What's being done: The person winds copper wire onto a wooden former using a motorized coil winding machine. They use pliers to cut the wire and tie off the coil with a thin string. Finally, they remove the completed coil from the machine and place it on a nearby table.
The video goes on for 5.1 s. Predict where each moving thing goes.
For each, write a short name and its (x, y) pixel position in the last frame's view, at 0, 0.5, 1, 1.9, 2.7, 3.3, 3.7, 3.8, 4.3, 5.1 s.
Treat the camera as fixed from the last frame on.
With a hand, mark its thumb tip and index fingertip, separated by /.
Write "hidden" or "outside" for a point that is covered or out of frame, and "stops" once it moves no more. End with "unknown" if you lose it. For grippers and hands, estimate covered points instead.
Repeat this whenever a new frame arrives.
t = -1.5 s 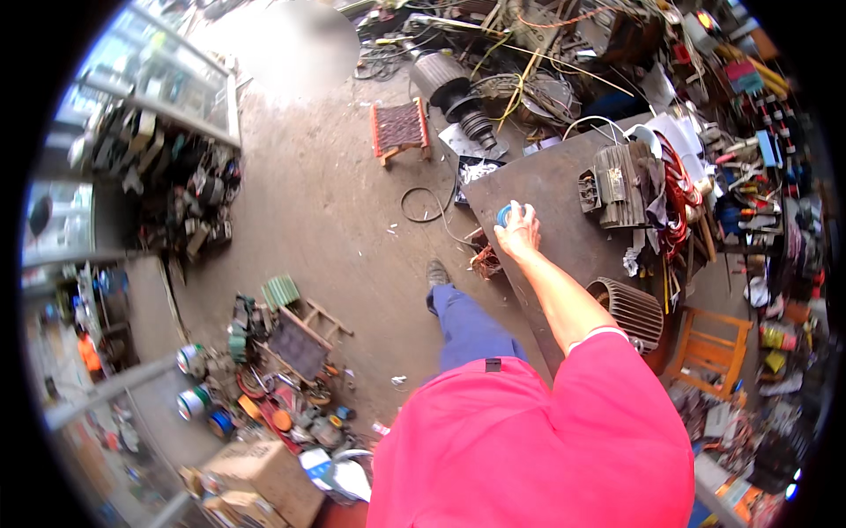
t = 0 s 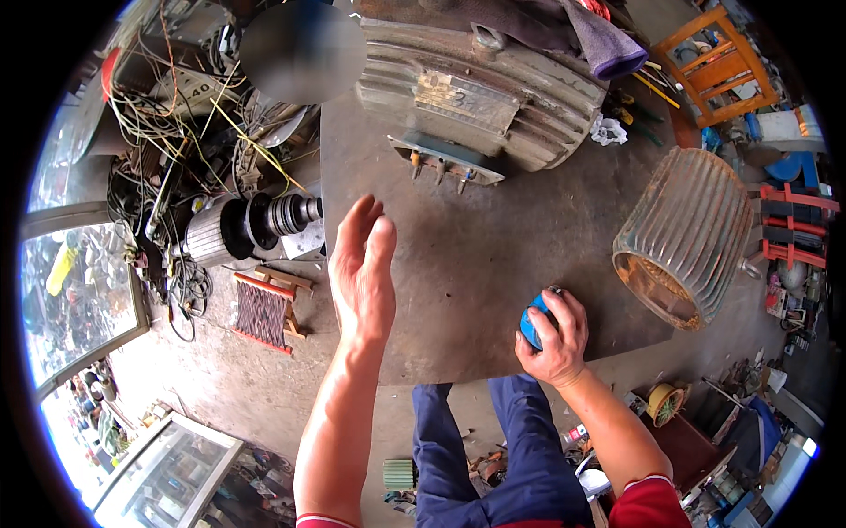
grey ribbed electric motor: (469, 99) (469, 99) (470, 100) (483, 111) (484, 115) (453, 171) (424, 308) (415, 330) (428, 330) (408, 351)
pair of dirty purple work gloves: (542, 24) (548, 25) (546, 28) (485, 16) (499, 23) (458, 77) (401, 264) (395, 306) (412, 307) (359, 291)
small round blue container: (538, 323) (537, 321) (536, 320) (536, 324) (540, 327) (540, 332) (538, 338) (537, 340) (531, 368) (521, 410)
left hand: (377, 221)/(365, 201) (405, 159)/(389, 141) (413, 155)/(393, 136) (454, 187)/(423, 165) (452, 173)/(416, 160) (438, 242)/(406, 234) (426, 373)/(398, 357) (426, 389)/(400, 369) (434, 408)/(399, 390) (349, 355)/(373, 340)
right hand: (524, 329)/(533, 309) (524, 330)/(531, 311) (525, 331)/(530, 312) (524, 328)/(531, 309) (522, 328)/(529, 308) (522, 325)/(528, 305) (519, 328)/(525, 304) (518, 329)/(525, 303) (530, 324)/(532, 288) (440, 239)/(415, 239)

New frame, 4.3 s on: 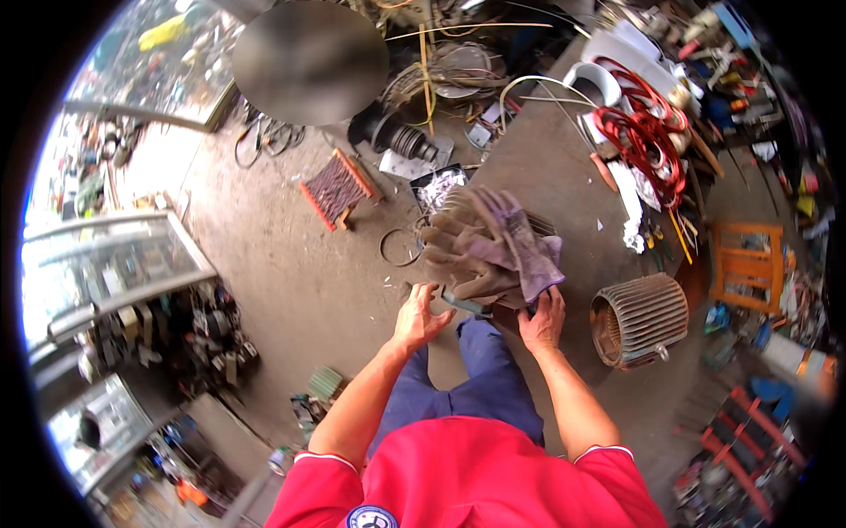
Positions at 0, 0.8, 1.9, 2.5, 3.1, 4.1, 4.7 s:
grey ribbed electric motor: (486, 264) (485, 260) (342, 433) (287, 431) (297, 450) (344, 438) (318, 498)
pair of dirty purple work gloves: (492, 246) (481, 231) (320, 444) (280, 447) (300, 464) (344, 450) (320, 506)
small round blue container: (530, 311) (513, 328) hidden hidden hidden hidden hidden
left hand: (449, 313)/(435, 290) (472, 237)/(468, 244) (344, 448)/(362, 445) (310, 440)/(320, 434) (315, 448)/(318, 436) (358, 448)/(370, 438) (297, 475)/(304, 478)
right hand: (529, 307)/(545, 286) (545, 221)/(526, 216) (326, 386)/(343, 383) (273, 404)/(276, 392) (282, 434)/(281, 425) (333, 434)/(333, 422) (292, 486)/(305, 480)

